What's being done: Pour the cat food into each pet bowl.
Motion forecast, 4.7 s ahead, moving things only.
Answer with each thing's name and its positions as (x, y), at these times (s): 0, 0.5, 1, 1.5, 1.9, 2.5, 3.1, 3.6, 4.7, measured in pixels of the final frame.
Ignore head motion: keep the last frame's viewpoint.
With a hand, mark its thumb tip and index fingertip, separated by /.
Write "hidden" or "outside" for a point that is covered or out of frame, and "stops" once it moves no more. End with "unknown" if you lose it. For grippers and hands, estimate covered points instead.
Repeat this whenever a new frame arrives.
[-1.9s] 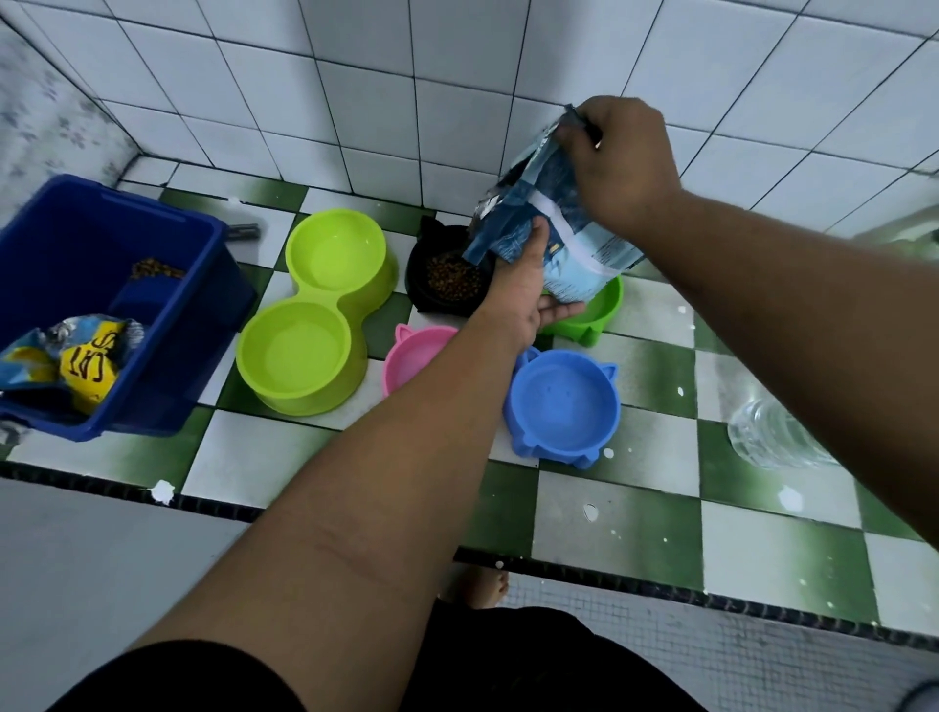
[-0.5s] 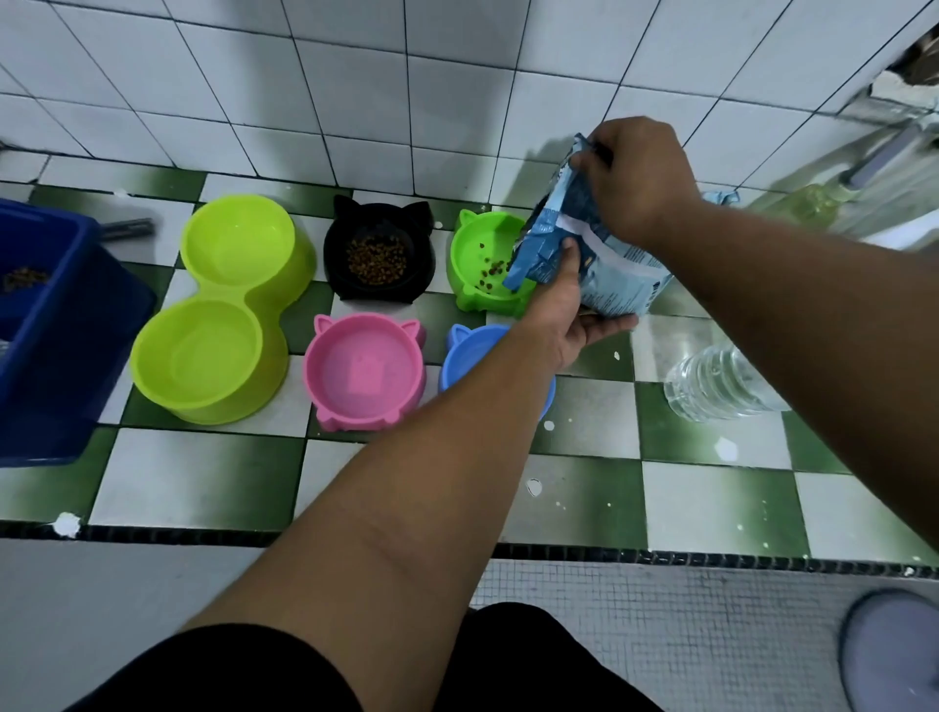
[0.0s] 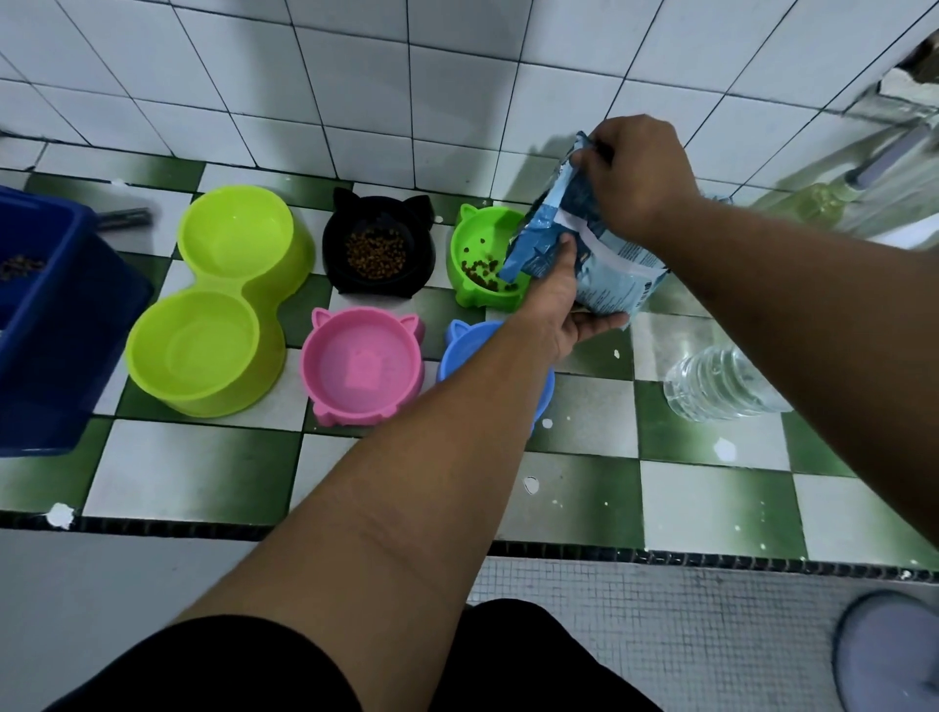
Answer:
light blue cat food bag: (594, 247) (600, 243) (605, 240) (605, 242) (618, 236) (505, 308) (458, 367) stops
left hand: (577, 232)/(602, 270) (586, 231)/(606, 266) (588, 227)/(617, 268) (592, 230)/(607, 266) (601, 220)/(576, 247) (490, 301)/(478, 313) (443, 352)/(483, 375) (426, 347)/(482, 371) (430, 341)/(478, 369)
right hand: (584, 145)/(600, 174) (586, 133)/(606, 161) (596, 134)/(612, 161) (620, 138)/(633, 170) (669, 136)/(672, 172) (532, 206)/(549, 248) (408, 269)/(439, 298) (388, 259)/(422, 289) (429, 256)/(458, 288)

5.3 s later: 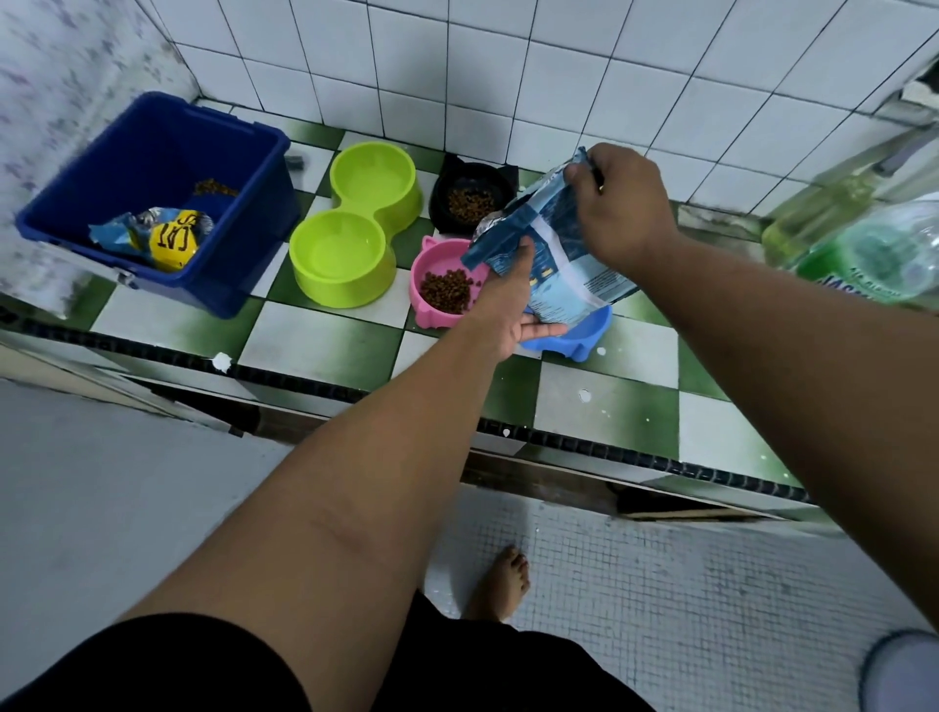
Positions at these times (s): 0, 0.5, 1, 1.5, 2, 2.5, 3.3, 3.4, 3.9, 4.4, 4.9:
light blue cat food bag: (555, 250) (570, 250) (608, 259) (663, 301) (657, 294) (662, 302) (659, 299) (660, 301) (670, 300) (658, 302) (662, 299)
left hand: (534, 238)/(541, 271) (546, 239)/(555, 273) (577, 250)/(591, 281) (647, 288)/(653, 319) (642, 278)/(655, 314) (645, 286)/(662, 321) (627, 280)/(662, 319) (627, 282)/(659, 320) (639, 273)/(647, 316) (625, 278)/(658, 315) (643, 277)/(650, 316)
right hand: (580, 158)/(588, 192) (592, 147)/(600, 179) (630, 160)/(641, 191) (659, 204)/(677, 229) (650, 202)/(667, 226) (656, 213)/(669, 237) (661, 210)/(674, 234) (661, 210)/(676, 235) (695, 212)/(702, 239) (645, 208)/(664, 231) (683, 212)/(694, 239)

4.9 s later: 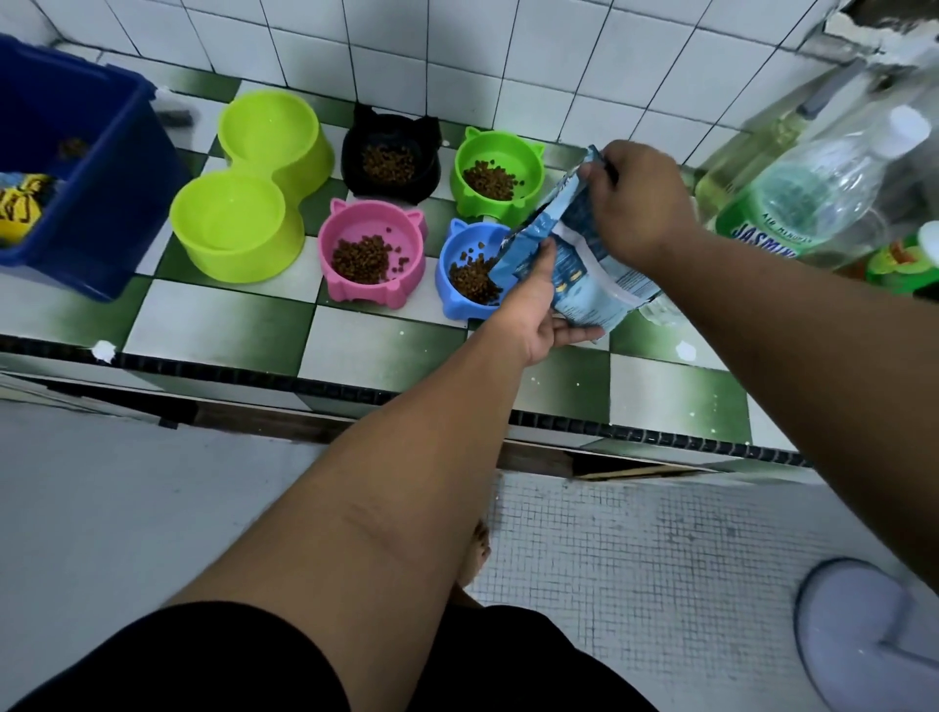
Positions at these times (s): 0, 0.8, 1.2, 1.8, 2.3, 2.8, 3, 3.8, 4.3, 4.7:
light blue cat food bag: (580, 257) (596, 269) (530, 239) (129, 95) outside (4, 100) (22, 121) (40, 156) outside outside
left hand: (560, 234)/(575, 277) (551, 237)/(537, 253) (469, 218)/(478, 227) (5, 18)/(34, 37) outside outside outside outside/(37, 145) outside (25, 77)/(48, 63)
right hand: (591, 159)/(604, 189) (689, 217)/(661, 230) (628, 173)/(603, 197) outside/(213, 35) outside (44, 76)/(47, 93) (76, 108)/(91, 122) (41, 176)/(27, 160) outside (29, 86)/(57, 97)

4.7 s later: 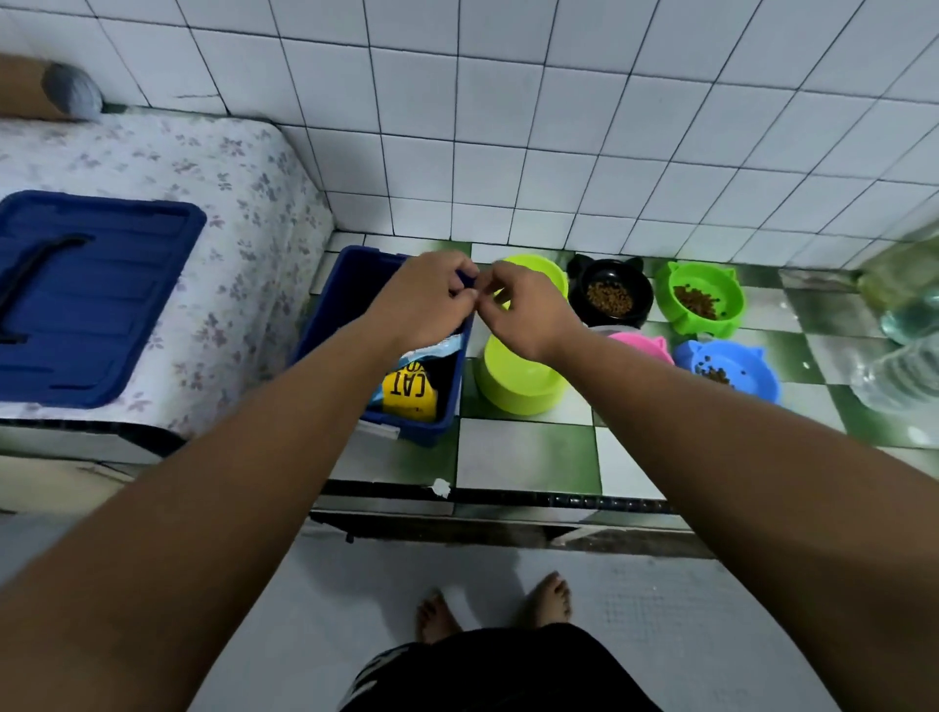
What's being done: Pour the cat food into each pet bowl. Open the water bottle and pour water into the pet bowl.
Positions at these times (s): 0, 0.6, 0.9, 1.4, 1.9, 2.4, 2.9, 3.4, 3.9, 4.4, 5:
clear water bottle with green label: (902, 374) (902, 374) (902, 374) (902, 374) outside outside (935, 331) (937, 335) outside (914, 329) (909, 331)
white bottle cap: outside outside outside outside outside outside outside outside outside outside (921, 441)
left hand: (471, 293)/(477, 279) (598, 316)/(599, 305) (743, 335)/(750, 325) outside outside outside outside outside outside outside outside
right hand: (477, 299)/(479, 301) (624, 320)/(626, 316) (803, 334)/(800, 331) outside outside outside outside outside outside outside (898, 446)/(921, 442)

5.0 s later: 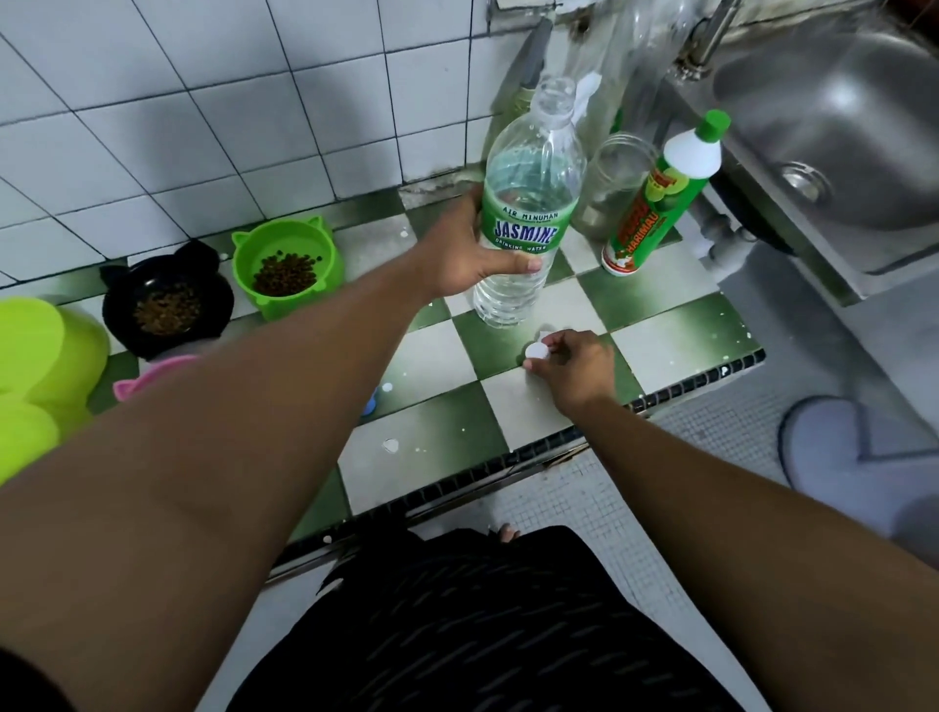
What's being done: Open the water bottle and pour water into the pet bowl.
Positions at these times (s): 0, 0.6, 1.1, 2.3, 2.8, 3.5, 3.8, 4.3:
clear water bottle with green label: (524, 220) (527, 225) (533, 218) outside (67, 288) (96, 302) (94, 305) (103, 306)
left hand: (540, 273)/(516, 209) (551, 275)/(520, 205) (566, 262)/(520, 191) (73, 301)/(37, 277) (37, 273)/(55, 283) (70, 292)/(121, 304) (74, 295)/(121, 304) (77, 295)/(134, 302)
right hand: (523, 363)/(542, 350) (522, 365)/(550, 350) (502, 309)/(550, 265) (157, 380)/(165, 298) (221, 346)/(215, 257) (229, 333)/(193, 251) (226, 333)/(188, 249) (223, 330)/(186, 246)

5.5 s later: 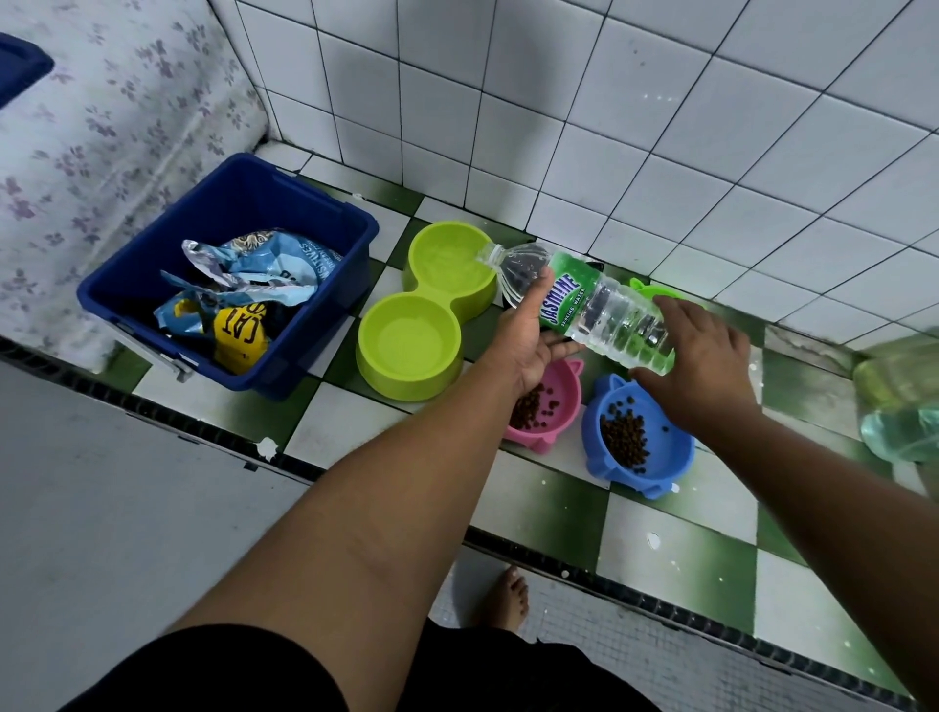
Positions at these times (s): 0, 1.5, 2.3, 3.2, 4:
clear water bottle with green label: (575, 301) (583, 283) (545, 358) (538, 387) (535, 391)
left hand: (556, 279)/(571, 302) (577, 266)/(553, 278) (524, 338)/(516, 344) (513, 363)/(523, 376) (511, 365)/(522, 380)
right hand: (631, 369)/(660, 296) (624, 381)/(668, 308) (600, 448)/(635, 374) (609, 472)/(633, 391) (611, 477)/(632, 397)

